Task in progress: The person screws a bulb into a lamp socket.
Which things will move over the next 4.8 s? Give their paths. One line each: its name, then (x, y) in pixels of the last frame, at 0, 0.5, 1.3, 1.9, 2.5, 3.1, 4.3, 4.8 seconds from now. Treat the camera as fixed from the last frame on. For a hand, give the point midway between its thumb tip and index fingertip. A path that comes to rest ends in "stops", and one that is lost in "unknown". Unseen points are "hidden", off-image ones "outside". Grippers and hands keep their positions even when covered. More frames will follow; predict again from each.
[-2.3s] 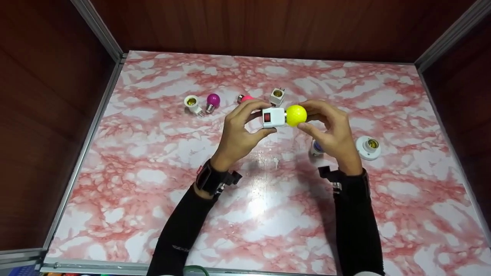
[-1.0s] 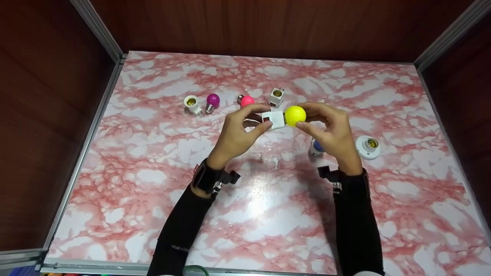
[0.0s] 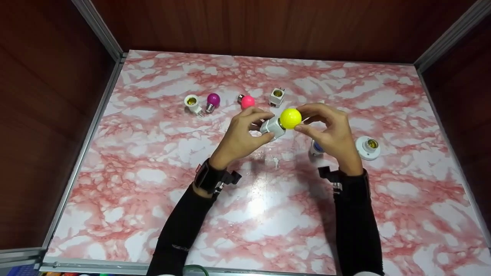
yellow bulb: (290, 119) (290, 119) (288, 121) (287, 122) (291, 132) (295, 141) (300, 143) (299, 143)
white socket with red switch: (274, 127) (274, 128) (275, 130) (276, 131) (283, 142) (290, 151) (295, 153) (294, 153)
left hand: (277, 123) (279, 123) (280, 124) (279, 126) (287, 136) (292, 145) (296, 147) (275, 129)
right hand: (299, 117) (300, 116) (299, 118) (298, 119) (328, 109) (357, 119) (368, 141) (368, 145)

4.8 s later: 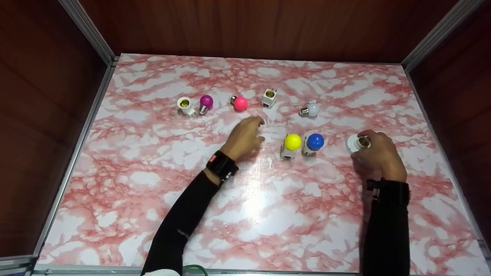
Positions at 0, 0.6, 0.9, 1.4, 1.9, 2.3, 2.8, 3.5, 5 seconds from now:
purple bulb: (206, 103) hidden hidden hidden (208, 98) (217, 91) (223, 90) (230, 91) (262, 104)
round white lamp socket: (358, 144) (357, 144) (357, 144) (354, 143) (356, 135) (352, 121) (341, 105) (331, 96) (286, 107)
left hand: (268, 129) (225, 102) (217, 98) (208, 96) (211, 94) (223, 87) (229, 83) (236, 86) (268, 103)
right hand: (359, 143) (358, 143) (358, 144) (355, 142) (359, 134) (353, 121) (347, 107) (338, 95) (295, 103)

